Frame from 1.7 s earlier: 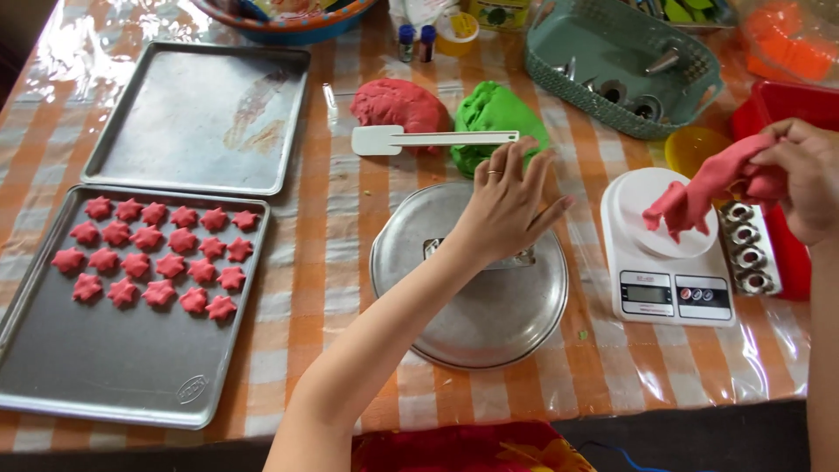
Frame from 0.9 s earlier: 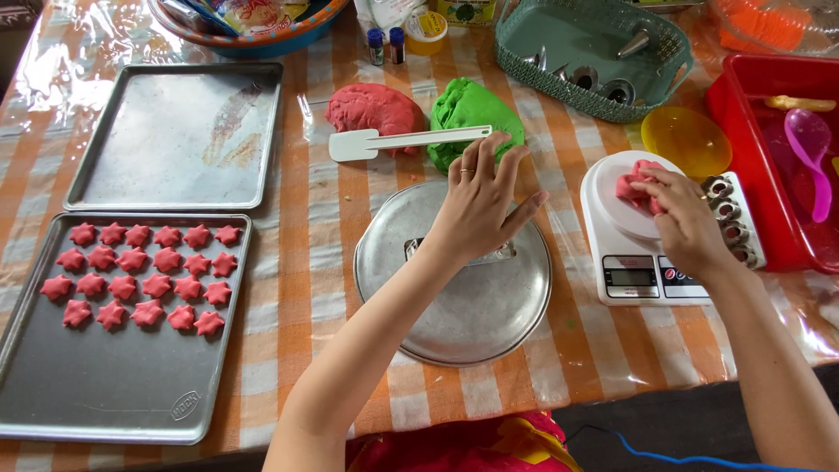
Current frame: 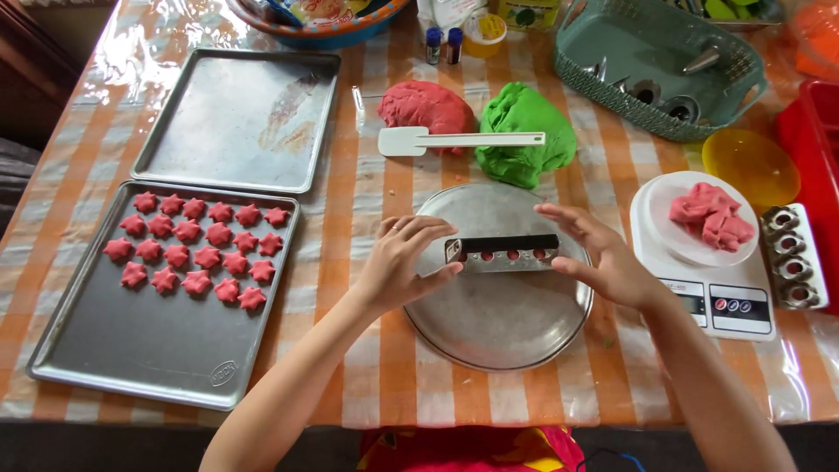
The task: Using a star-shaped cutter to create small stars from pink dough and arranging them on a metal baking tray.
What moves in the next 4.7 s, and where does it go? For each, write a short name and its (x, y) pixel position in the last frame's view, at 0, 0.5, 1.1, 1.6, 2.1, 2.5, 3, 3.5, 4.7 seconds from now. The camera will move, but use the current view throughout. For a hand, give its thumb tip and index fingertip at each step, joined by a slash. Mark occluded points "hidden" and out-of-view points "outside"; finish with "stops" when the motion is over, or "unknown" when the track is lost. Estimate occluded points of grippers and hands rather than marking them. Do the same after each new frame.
right hand: (546, 263)/(540, 208) (539, 251)/(533, 235) (541, 249)/(534, 235) (541, 248)/(532, 236) (544, 248)/(535, 235) stops

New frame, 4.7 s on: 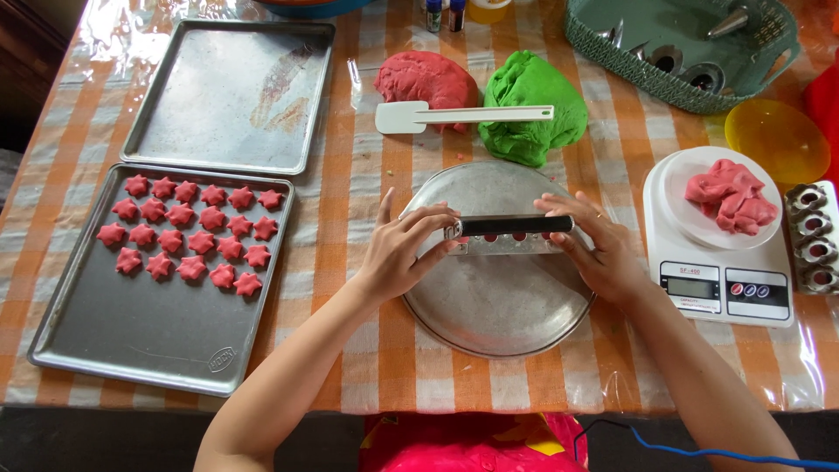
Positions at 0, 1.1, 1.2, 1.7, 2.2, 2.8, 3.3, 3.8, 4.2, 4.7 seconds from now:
metal star cutter with black handle: (509, 235) (505, 239) (504, 240) (510, 247) (512, 252) (512, 250) (509, 248) (513, 254) (516, 262) (450, 179)
left hand: (455, 244)/(456, 225) (468, 247)/(471, 220) (469, 249)/(472, 222) (477, 255)/(481, 235) (483, 259)/(484, 240) (480, 258)/(482, 237) (476, 256)/(478, 235) (491, 270)/(490, 257) (493, 282)/(492, 265) (394, 192)/(407, 188)
right hand: (549, 232)/(544, 216) (518, 284)/(516, 269) (508, 287)/(516, 263) (506, 291)/(515, 261) (501, 293)/(517, 264) (507, 286)/(515, 266) (510, 290)/(513, 277) (491, 298)/(490, 271) (492, 311)/(492, 288) (543, 279)/(553, 265)

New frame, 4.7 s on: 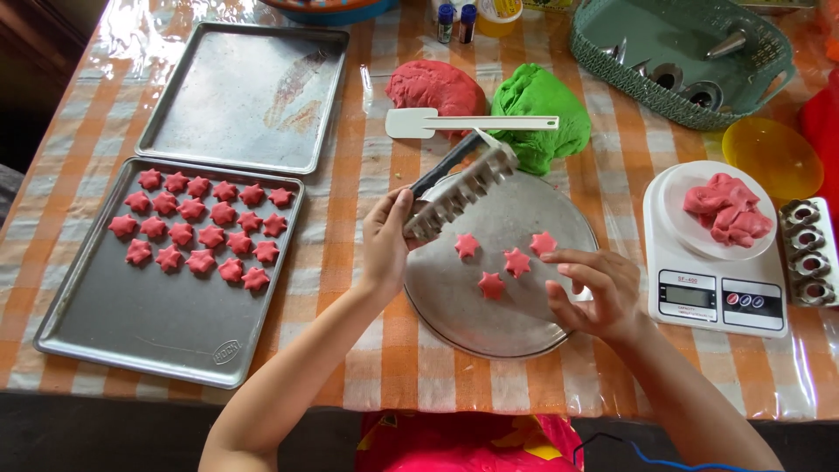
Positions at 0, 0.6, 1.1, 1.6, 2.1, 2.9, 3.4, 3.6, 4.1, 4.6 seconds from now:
metal star cutter with black handle: (459, 184) (413, 169) (407, 180) (396, 177) stops
pink dough star: (465, 245) (465, 245) (465, 245) (465, 245) hidden hidden (476, 242) (477, 239) (141, 231) (105, 243)
left hand: (405, 193)/(417, 191) (378, 181)/(375, 168) (381, 183)/(371, 176) (464, 272)/(473, 234) (471, 242)/(486, 223) (462, 247)/(466, 231) (467, 237)/(462, 237) (484, 238)/(465, 234) (142, 228)/(153, 223) (99, 238)/(102, 252)
right hand: (548, 282)/(558, 268) (568, 254)/(578, 245) (584, 237)/(593, 226) (582, 238)/(592, 225) (582, 240)/(592, 227) (583, 239)/(592, 226) (583, 242)/(590, 230) (589, 241)/(593, 235) (587, 239)/(591, 233) (587, 235)/(589, 229)

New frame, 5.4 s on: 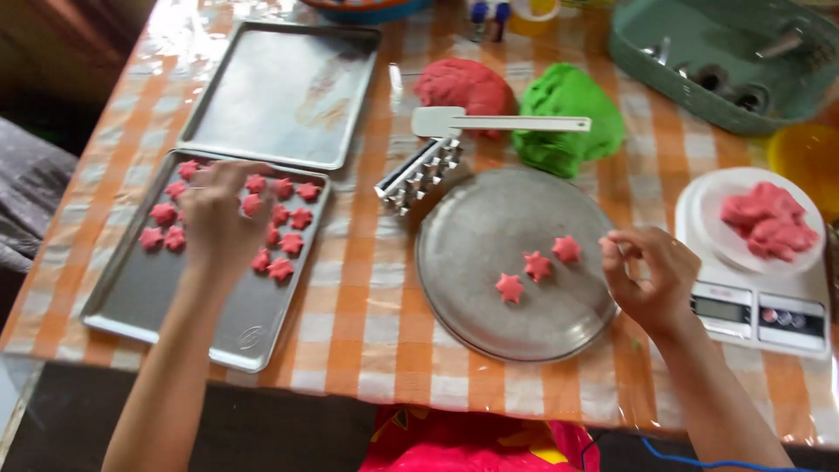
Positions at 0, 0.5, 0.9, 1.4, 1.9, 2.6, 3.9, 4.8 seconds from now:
pink dough star: (565, 249) (565, 249) (567, 248) (565, 251) (572, 242) (209, 285) (269, 299) (264, 301)
pink dough star: (536, 266) (536, 266) (536, 266) (536, 266) (536, 266) (538, 265) (545, 263) (368, 322)
left hand: (272, 187)/(267, 174) (559, 236)/(564, 219) (546, 215)/(559, 208) (543, 214)/(555, 208) (575, 261)/(582, 238) (216, 296)/(213, 286) (271, 294)/(271, 293) (373, 329)/(378, 321)
right hand: (611, 241)/(614, 237) (571, 265)/(580, 232) (567, 261)/(581, 238) (562, 260)/(572, 248) (582, 257)/(583, 238) (535, 281)/(541, 260) (549, 275)/(539, 260) (459, 356)/(444, 328)

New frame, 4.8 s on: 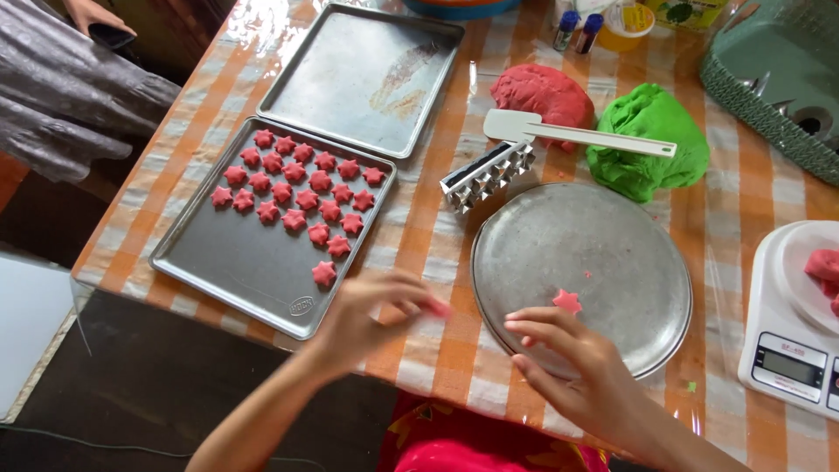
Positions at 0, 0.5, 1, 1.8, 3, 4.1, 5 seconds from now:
pink dough star: (437, 309) (299, 253) stops
pink dough star: (566, 303) (566, 303) (566, 303) (564, 300) (505, 354) (284, 242) (280, 242)
left hand: (436, 318)/(444, 311) (297, 253)/(298, 249) (293, 247)/(297, 250) (411, 263)/(420, 244) (515, 369)/(521, 353) (289, 240)/(282, 244) (467, 225)/(468, 170)
right hand: (518, 360)/(509, 330) (614, 338)/(604, 332) (622, 324)/(611, 316) (563, 315)/(569, 291) (554, 390)/(548, 355) (690, 331)/(690, 321) outside

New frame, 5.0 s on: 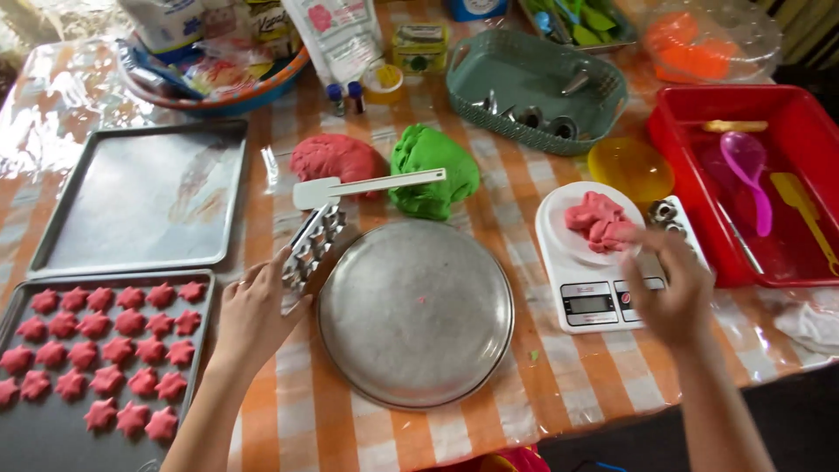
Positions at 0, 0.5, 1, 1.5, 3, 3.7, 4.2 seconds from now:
metal star cutter with black handle: (312, 249) (302, 242) (328, 254) (335, 272) (350, 399) (354, 392) (344, 307)
left hand: (309, 300)/(288, 250) (306, 288)/(300, 263) (333, 305)/(325, 282) (345, 317)/(299, 303) (325, 370)/(357, 333) (326, 374)/(349, 329) (343, 345)/(308, 319)
right hand: (629, 252)/(624, 236) (661, 183)/(626, 159) (659, 175)/(631, 145) (461, 257)/(436, 228) (379, 368)/(363, 338) (389, 351)/(361, 337) (380, 331)/(348, 322)

